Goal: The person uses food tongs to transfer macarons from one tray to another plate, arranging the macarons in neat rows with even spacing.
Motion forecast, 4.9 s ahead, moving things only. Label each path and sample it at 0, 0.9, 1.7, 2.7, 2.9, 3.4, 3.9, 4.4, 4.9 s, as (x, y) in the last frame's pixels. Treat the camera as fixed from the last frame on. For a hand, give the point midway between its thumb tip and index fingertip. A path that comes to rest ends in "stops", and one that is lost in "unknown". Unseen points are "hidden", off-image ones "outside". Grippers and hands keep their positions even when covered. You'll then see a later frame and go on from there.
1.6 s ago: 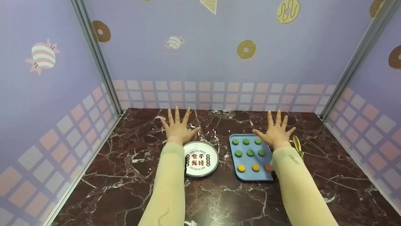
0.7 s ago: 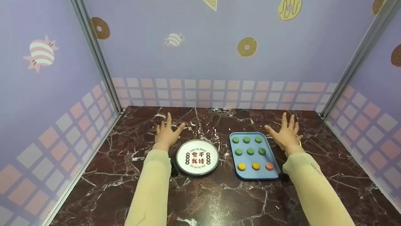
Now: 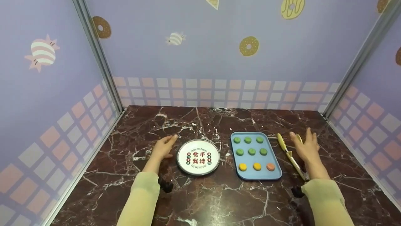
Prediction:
yellow food tongs: (294, 157) (294, 157) (294, 157) (299, 157) (300, 157) (301, 152) (295, 150) (282, 148) (267, 145)
left hand: (172, 133) (176, 151) stops
right hand: (299, 127) (304, 152) (295, 155) (297, 159) (299, 159) (296, 156) (291, 150) (279, 148) (265, 145)

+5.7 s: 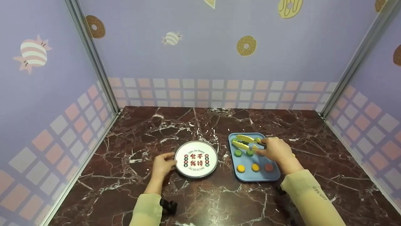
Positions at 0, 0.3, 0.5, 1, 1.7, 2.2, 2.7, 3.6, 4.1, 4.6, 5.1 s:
yellow food tongs: (259, 145) (258, 144) (257, 143) (258, 142) (259, 140) (246, 141) (228, 147) (214, 152) stops
green macaron: (235, 141) (235, 141) (235, 140) (235, 140) (235, 137) (220, 138) (201, 146) (188, 151) stops
right hand: (255, 144) (254, 144) (254, 143) (255, 143) (255, 140) (242, 140) (224, 146) (209, 150) (209, 154) stops

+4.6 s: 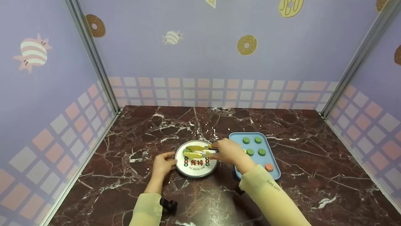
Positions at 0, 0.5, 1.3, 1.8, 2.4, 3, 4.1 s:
yellow food tongs: (212, 151) (212, 151) (212, 151) (220, 149) (237, 146) (256, 144) (270, 143)
right hand: (209, 152) (209, 153) (208, 149) (216, 147) (233, 146) (254, 141) (266, 141)

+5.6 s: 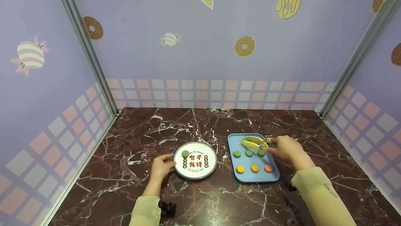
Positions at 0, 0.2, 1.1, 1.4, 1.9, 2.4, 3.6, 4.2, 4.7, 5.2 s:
yellow food tongs: (268, 144) (268, 144) (262, 141) (252, 142) (235, 146) (220, 150) stops
green macaron: (245, 141) (245, 141) (237, 138) (227, 139) (210, 144) (196, 149) (194, 152) stops
right hand: (264, 144) (264, 144) (258, 140) (249, 141) (232, 145) (218, 149) stops

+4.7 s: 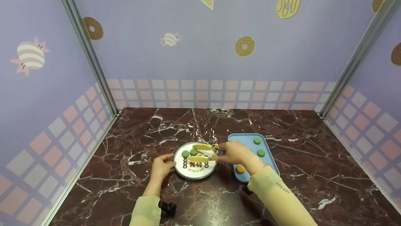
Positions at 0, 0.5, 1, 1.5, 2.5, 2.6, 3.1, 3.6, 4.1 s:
yellow food tongs: (217, 152) (218, 151) (225, 149) (240, 145) (278, 143) stops
right hand: (214, 151) (216, 151) (221, 148) (236, 143) (274, 142) (276, 142) stops

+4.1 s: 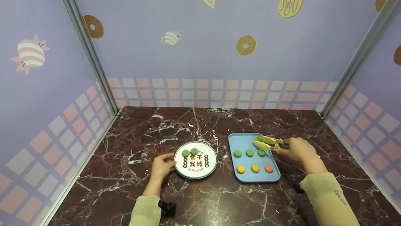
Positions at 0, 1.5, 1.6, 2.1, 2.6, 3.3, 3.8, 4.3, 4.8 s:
yellow food tongs: (281, 145) (269, 143) (266, 143) (247, 144) (232, 148) (227, 149) (226, 149) (228, 149) (234, 148)
green macaron: (257, 141) (242, 137) (239, 138) (220, 142) (207, 147) (203, 149) stops
right hand: (277, 145) (265, 141) (262, 142) (244, 143) (230, 147) (224, 148) (223, 148) (224, 149) (231, 147)

